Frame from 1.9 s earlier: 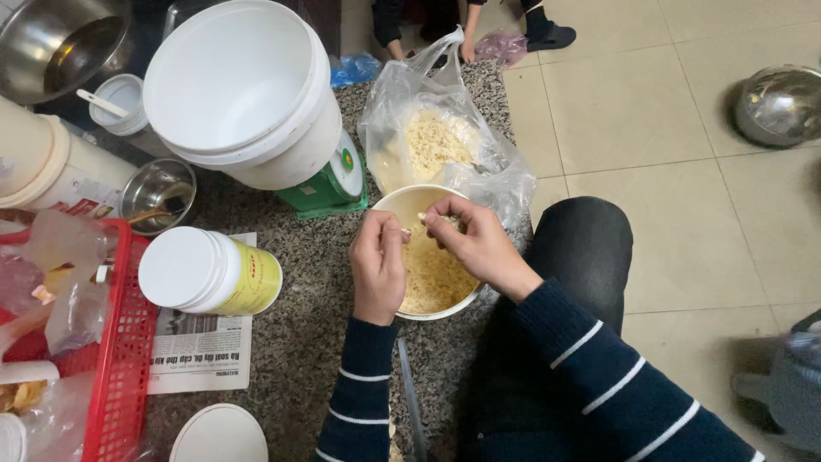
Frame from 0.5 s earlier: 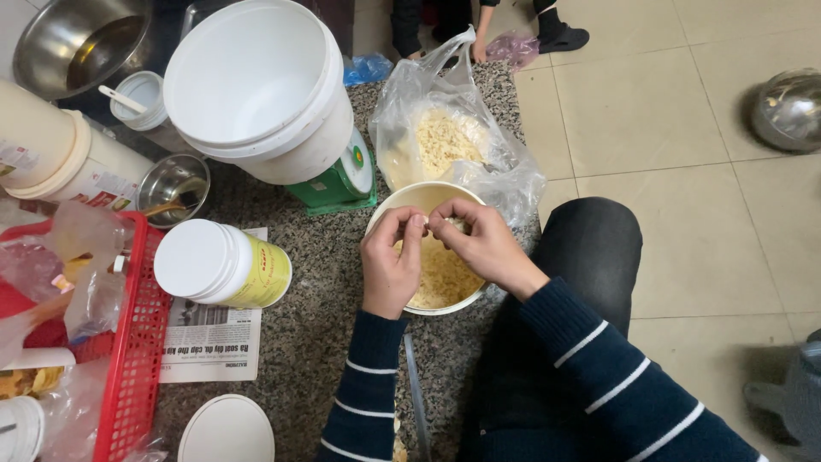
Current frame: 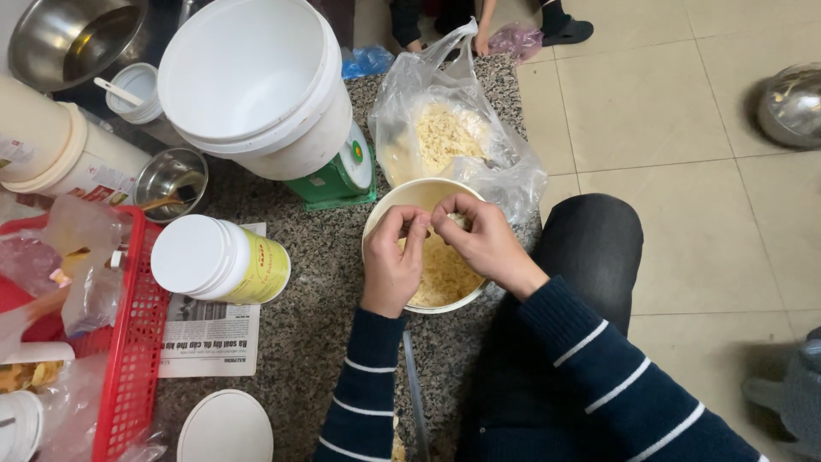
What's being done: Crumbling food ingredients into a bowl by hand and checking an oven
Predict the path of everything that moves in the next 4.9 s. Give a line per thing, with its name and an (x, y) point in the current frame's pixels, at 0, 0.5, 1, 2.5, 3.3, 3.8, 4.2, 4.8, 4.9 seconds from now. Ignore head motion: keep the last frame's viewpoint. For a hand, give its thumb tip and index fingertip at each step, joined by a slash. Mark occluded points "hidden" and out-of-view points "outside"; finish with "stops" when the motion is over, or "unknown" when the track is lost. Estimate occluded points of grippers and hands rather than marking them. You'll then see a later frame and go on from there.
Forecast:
pale piece of shredded food: (430, 223) (437, 214) (434, 220) (429, 215) (440, 208) (446, 209) (450, 209) (430, 216) (430, 215)
left hand: (421, 215)/(426, 217) (408, 212)/(417, 218) (413, 216)/(417, 228) (410, 214)/(414, 215) (387, 217)/(393, 221) (406, 215)/(412, 222) (414, 219)/(417, 220) (417, 219)/(421, 224) (414, 216)/(419, 214)
right hand: (435, 221)/(433, 225) (441, 206)/(436, 218) (445, 201)/(431, 224) (431, 216)/(429, 219) (449, 203)/(441, 212) (454, 200)/(448, 208) (455, 198)/(449, 206) (430, 219)/(428, 219) (429, 217)/(429, 217)

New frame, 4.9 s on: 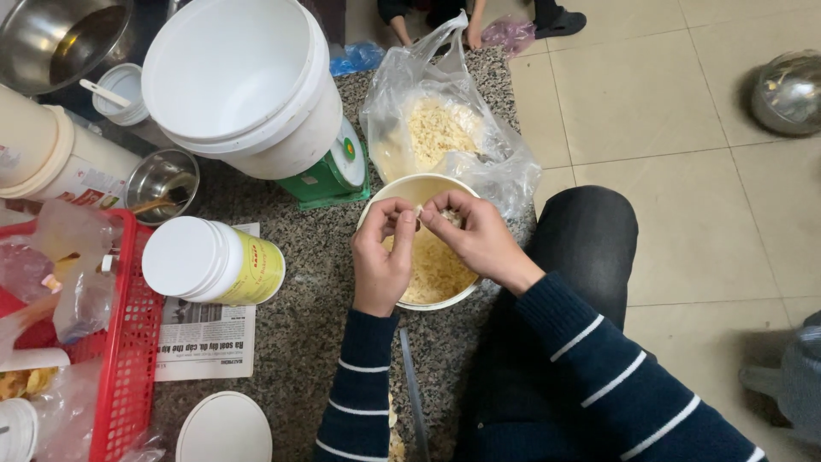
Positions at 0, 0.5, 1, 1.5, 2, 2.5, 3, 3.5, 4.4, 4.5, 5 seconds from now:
pale piece of shredded food: (422, 210) (422, 209) (426, 214) (430, 206) (444, 216) (428, 214) stops
left hand: (405, 212)/(410, 210) (391, 209)/(400, 208) (409, 211)/(415, 214) (394, 209)/(399, 212) (399, 210)/(406, 213) (418, 214)/(422, 213) (418, 214)/(423, 214) (422, 214)/(418, 206) (400, 212)/(405, 213) stops
right hand: (421, 213)/(421, 213) (431, 201)/(426, 214) (426, 215)/(423, 216) (435, 201)/(425, 214) (447, 187)/(427, 186) (432, 213)/(418, 190) (432, 212)/(422, 187) (434, 207)/(423, 187) (436, 207)/(431, 183) (435, 208)/(431, 185) (431, 204)/(427, 214)

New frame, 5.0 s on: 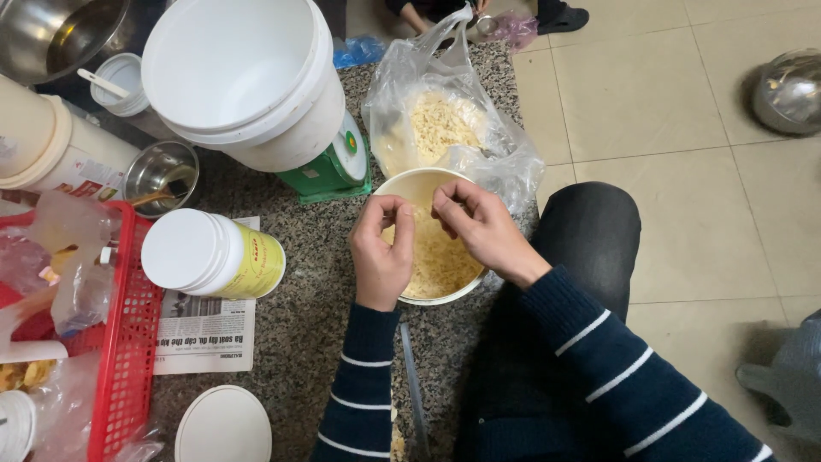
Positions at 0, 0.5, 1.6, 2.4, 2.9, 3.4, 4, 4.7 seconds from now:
left hand: (402, 207)/(407, 210) (411, 210)/(415, 208) (417, 208)/(423, 203) (392, 203)/(401, 205) (406, 206)/(410, 210) (399, 203)/(406, 205) (408, 205)/(416, 206) (407, 204)/(416, 206)
right hand: (435, 199)/(430, 208) (446, 184)/(428, 207) (429, 202)/(426, 199) (442, 191)/(438, 204) (432, 210)/(426, 200) (433, 201)/(430, 209) (423, 212)/(420, 211) (427, 212)/(426, 215)

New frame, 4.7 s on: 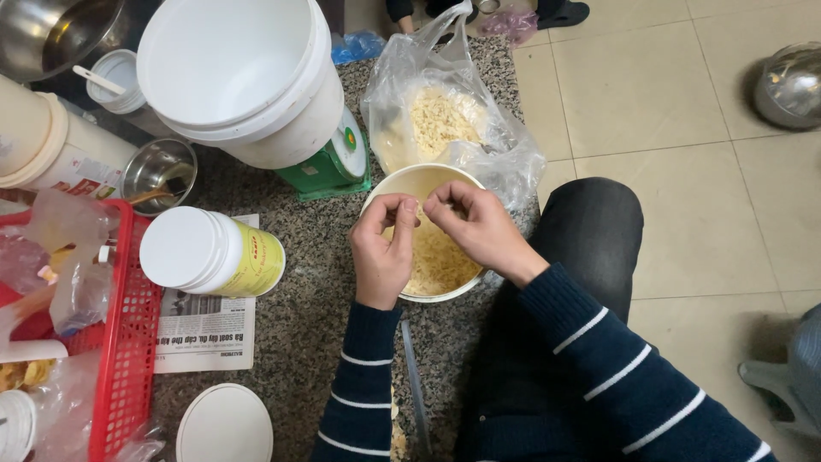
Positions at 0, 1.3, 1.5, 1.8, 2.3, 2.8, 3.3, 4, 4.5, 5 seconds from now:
pale piece of shredded food: (423, 207) (433, 203) (458, 192) (510, 200) (577, 212) (681, 209) (819, 208) outside outside outside
left hand: (407, 201)/(416, 203) (406, 206)/(413, 202) (411, 207)/(417, 203) (379, 206)/(384, 198) (579, 228)/(582, 209) (702, 222)/(704, 204) outside outside outside outside
right hand: (427, 209)/(426, 211) (437, 185)/(431, 192) (462, 162)/(449, 179) (506, 158)/(495, 179) (581, 157)/(555, 181) (687, 169)/(662, 182) outside/(799, 172) outside outside outside

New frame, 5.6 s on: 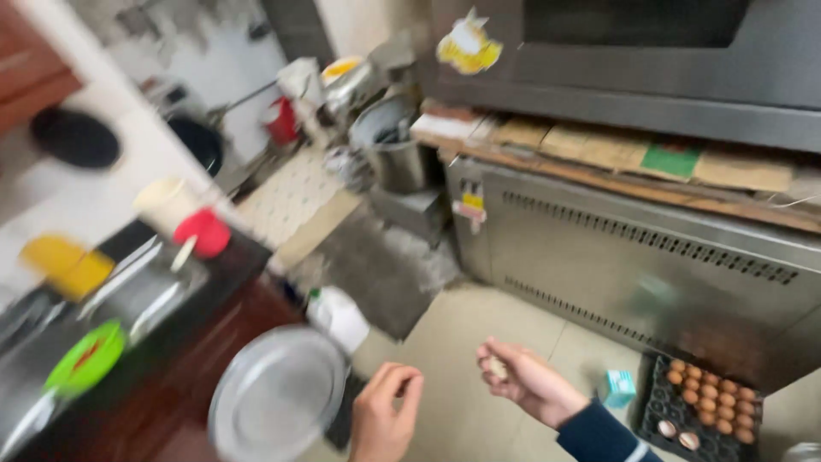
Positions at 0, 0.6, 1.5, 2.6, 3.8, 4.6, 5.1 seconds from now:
pale piece of shredded food: (496, 368) hidden hidden hidden (719, 309) outside hidden
stainless steel oven door: (629, 28) (629, 28) (616, 32) (576, 50) (672, 2) hidden hidden
left hand: (416, 377)/(421, 382) (466, 179)/(450, 193) outside (515, 48)/(497, 63) unknown
right hand: (487, 341)/(480, 356) (637, 118)/(632, 143) outside/(641, 20) (541, 76)/(559, 90) (769, 320)/(734, 300) unknown

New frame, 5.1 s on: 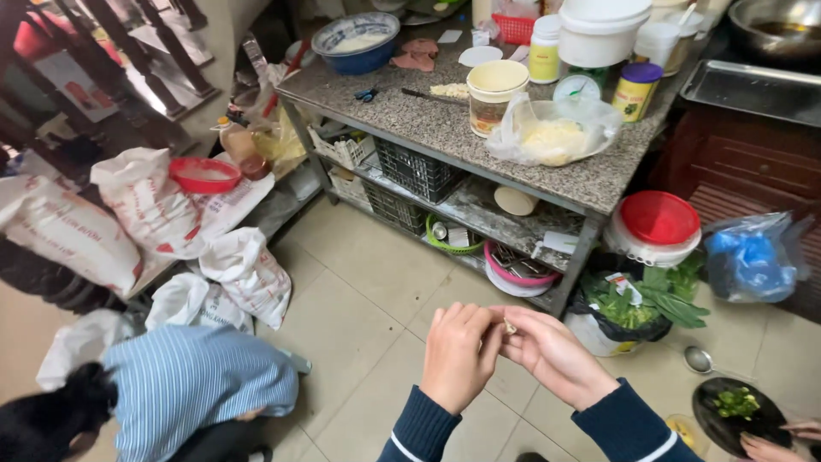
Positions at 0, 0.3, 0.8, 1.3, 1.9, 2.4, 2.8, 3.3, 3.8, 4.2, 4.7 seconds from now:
pale piece of shredded food: (508, 327) (433, 240) (427, 132) (498, 82) (517, 69) (521, 74) (521, 81) (517, 75) stops
left hand: (498, 326)/(497, 329) (427, 232)/(426, 233) (424, 124)/(425, 127) (486, 61)/(485, 62) (512, 61)/(514, 63) (516, 68)/(516, 69) (516, 71)/(517, 73) (515, 64)/(516, 68) stops
right hand: (508, 315)/(488, 311) (432, 235)/(420, 237) (429, 137)/(424, 136) (500, 80)/(499, 74) (520, 72)/(525, 65) (527, 79)/(528, 72) (521, 81)/(522, 80) (519, 79)/(516, 80) stops

